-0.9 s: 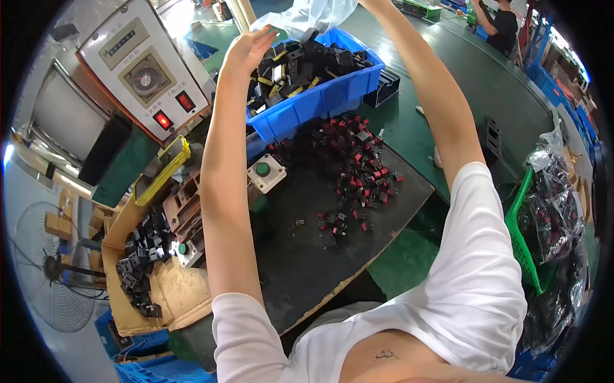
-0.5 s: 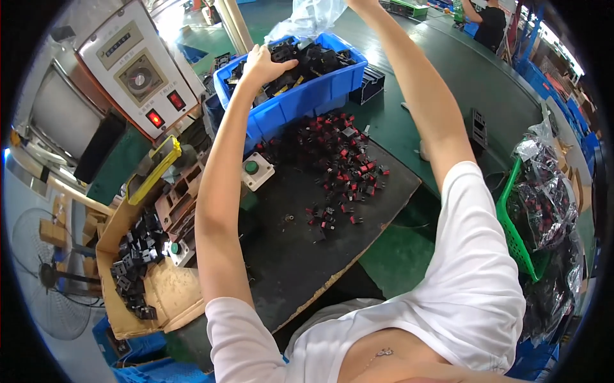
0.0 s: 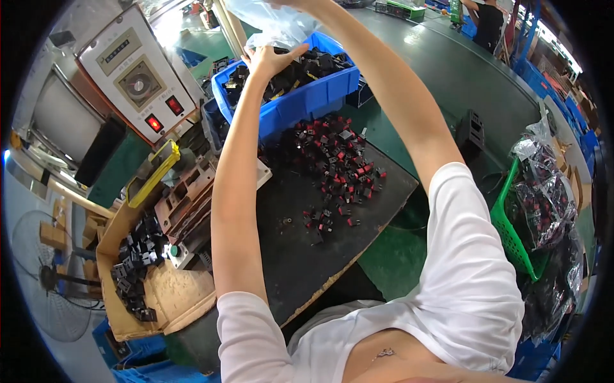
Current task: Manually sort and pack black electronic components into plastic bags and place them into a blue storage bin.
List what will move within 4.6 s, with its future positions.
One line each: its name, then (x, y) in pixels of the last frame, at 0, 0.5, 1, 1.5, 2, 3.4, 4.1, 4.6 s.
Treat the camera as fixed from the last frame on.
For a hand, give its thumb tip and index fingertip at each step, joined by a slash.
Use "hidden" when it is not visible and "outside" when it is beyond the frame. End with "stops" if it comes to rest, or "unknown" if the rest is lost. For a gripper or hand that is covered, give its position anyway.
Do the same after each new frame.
clear plastic bag: (273, 19) (233, 20) (294, 17) (287, 3) outside (466, 74) stops
left hand: (309, 51)/(274, 38) (275, 17)/(268, 19) (251, 29)/(262, 26) (271, 10)/(281, 23) (311, 53)/(289, 42) (228, 230)/(229, 223) (217, 246)/(218, 238) (231, 230)/(232, 223)
right hand: outside (210, 4)/(208, 2) outside (314, 1)/(318, 6) outside (258, 80)/(253, 50) (282, 42)/(292, 44) (232, 92)/(234, 83)

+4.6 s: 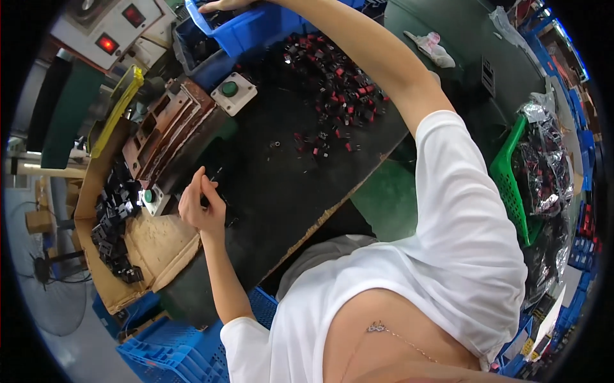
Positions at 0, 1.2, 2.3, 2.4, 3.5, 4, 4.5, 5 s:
black plastic housing: hidden hidden (361, 51) (361, 51) hidden (361, 25) (351, 56) (291, 169)
left hand: (201, 175)/(201, 166) (178, 193)/(178, 185) (163, 195)/(161, 186) (163, 194)/(160, 186) (130, 195)/(127, 189) (139, 184)/(135, 179) (149, 177)/(147, 173) (150, 175)/(147, 171)
right hand: (192, 14)/(194, 6) (324, 41)/(324, 30) (278, 94)/(279, 76) (277, 96)/(278, 77) (304, 94)/(305, 72) (350, 31)/(366, 27) (339, 70)/(338, 57) (291, 176)/(282, 169)

